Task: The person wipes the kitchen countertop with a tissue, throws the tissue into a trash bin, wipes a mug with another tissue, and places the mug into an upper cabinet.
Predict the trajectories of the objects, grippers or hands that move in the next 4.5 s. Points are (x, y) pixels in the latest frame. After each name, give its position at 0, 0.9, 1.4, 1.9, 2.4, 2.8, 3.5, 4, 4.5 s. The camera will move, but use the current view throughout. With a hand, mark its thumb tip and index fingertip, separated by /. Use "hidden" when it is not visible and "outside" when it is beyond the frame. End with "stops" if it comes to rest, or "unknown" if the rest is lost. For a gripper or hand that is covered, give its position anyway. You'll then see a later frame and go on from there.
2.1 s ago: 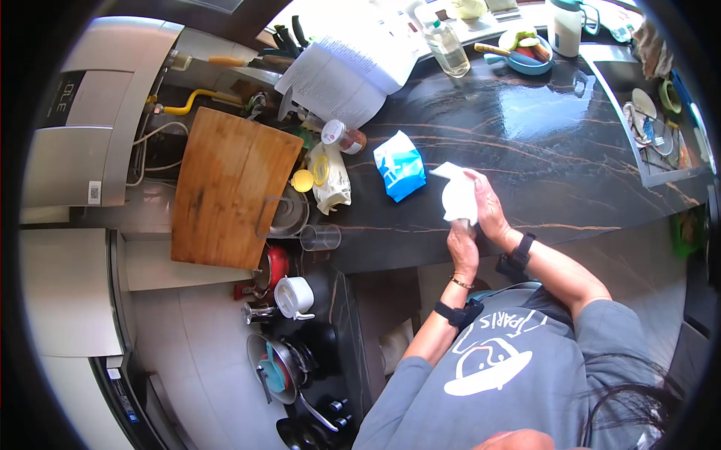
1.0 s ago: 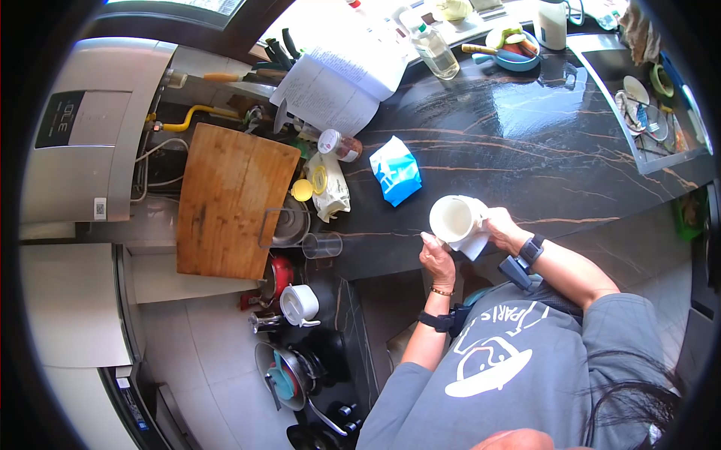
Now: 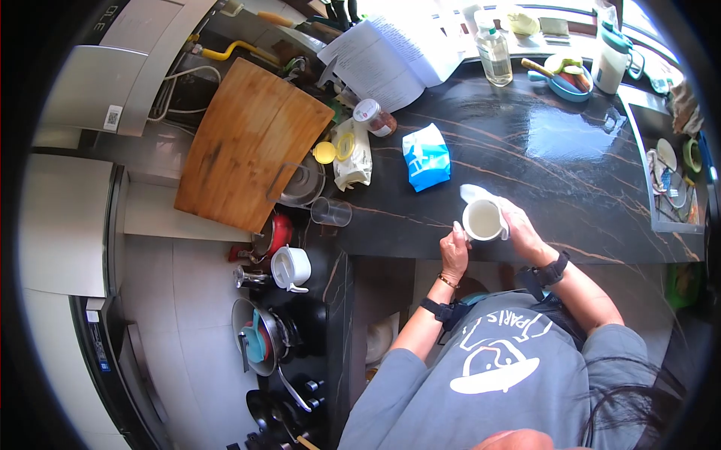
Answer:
white tissue: (480, 197) (479, 204) (497, 221) (472, 206) (457, 201) (473, 201) (501, 242) (485, 190) (473, 200)
left hand: (455, 224)/(468, 239) (465, 214)/(445, 203) (466, 211)/(444, 203) (472, 212)/(454, 192) (469, 212)/(469, 212) (475, 212)/(473, 211) (475, 212)/(474, 210) (468, 212)/(463, 206) (446, 204)/(450, 198)
right hand: (501, 203)/(486, 200) (485, 198)/(472, 198) (498, 215)/(486, 202) (478, 206)/(471, 193) (456, 200)/(459, 205) (474, 205)/(479, 204) (503, 211)/(489, 201) (485, 217)/(473, 189) (482, 221)/(478, 211)

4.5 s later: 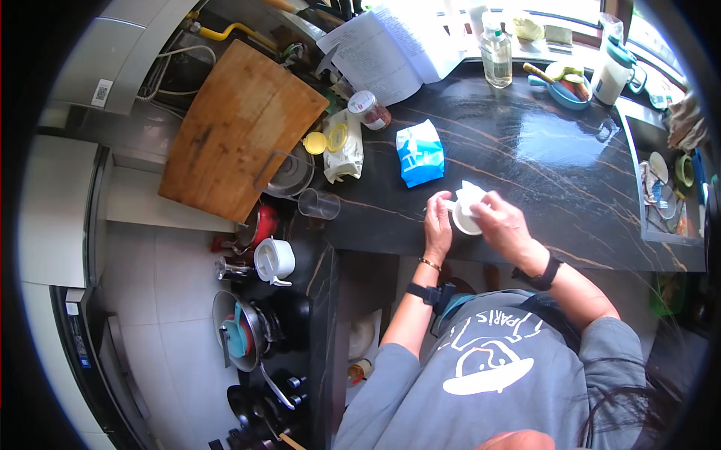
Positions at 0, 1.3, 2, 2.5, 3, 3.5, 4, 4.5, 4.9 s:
white mug with yellow and orange dots: (467, 216) (404, 248) (395, 245) (385, 261) (396, 249) (411, 255) (397, 267) (405, 243) (421, 206)
white tissue: (471, 198) (458, 210) (635, 211) (443, 177) (534, 127) (582, 133) (463, 101) (500, 198) (593, 231)
blue and white tissue pack: (420, 154) (420, 154) (420, 154) (417, 154) (455, 115) (455, 115) (411, 121) (401, 132) (401, 132)
left hand: (441, 201)/(445, 195) (379, 241)/(383, 256) (363, 240)/(372, 259) (355, 256)/(361, 276) (369, 241)/(373, 261) (383, 248)/(384, 269) (369, 265)/(372, 279) (377, 249)/(386, 259) (394, 210)/(405, 219)
right hand: (478, 220)/(475, 210) (450, 265)/(439, 241) (611, 198)/(624, 188) (407, 218)/(407, 188) (516, 146)/(515, 129) (552, 124)/(569, 115) (437, 125)/(441, 105) (495, 246)/(484, 215) (573, 249)/(577, 224)

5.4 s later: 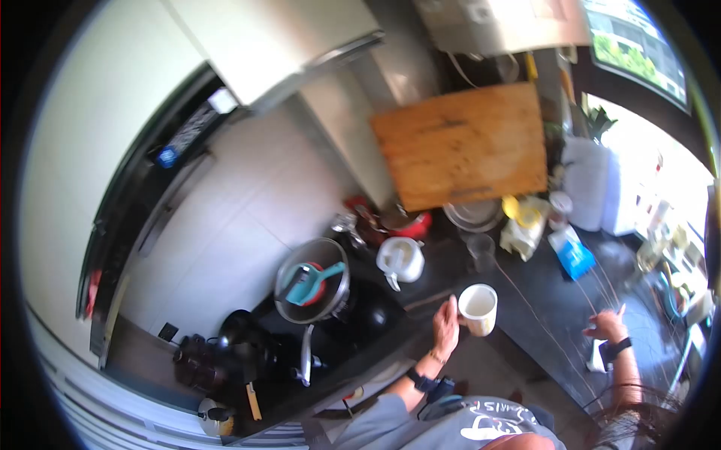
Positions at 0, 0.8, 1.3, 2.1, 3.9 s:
white mug with yellow and orange dots: (478, 309) (298, 155) (259, 88) (274, 94) (285, 56)
cream cabinet door: (270, 39) (270, 39) (270, 39) (264, 20) outside
left hand: (449, 298)/(459, 311) (312, 364)/(318, 361) (354, 391)/(354, 391) (357, 383)/(355, 381) (358, 385)/(356, 384)
right hand: (584, 334)/(590, 313) (295, 151)/(295, 131) (253, 72)/(252, 72) (275, 77)/(265, 79) (294, 58)/(302, 28)

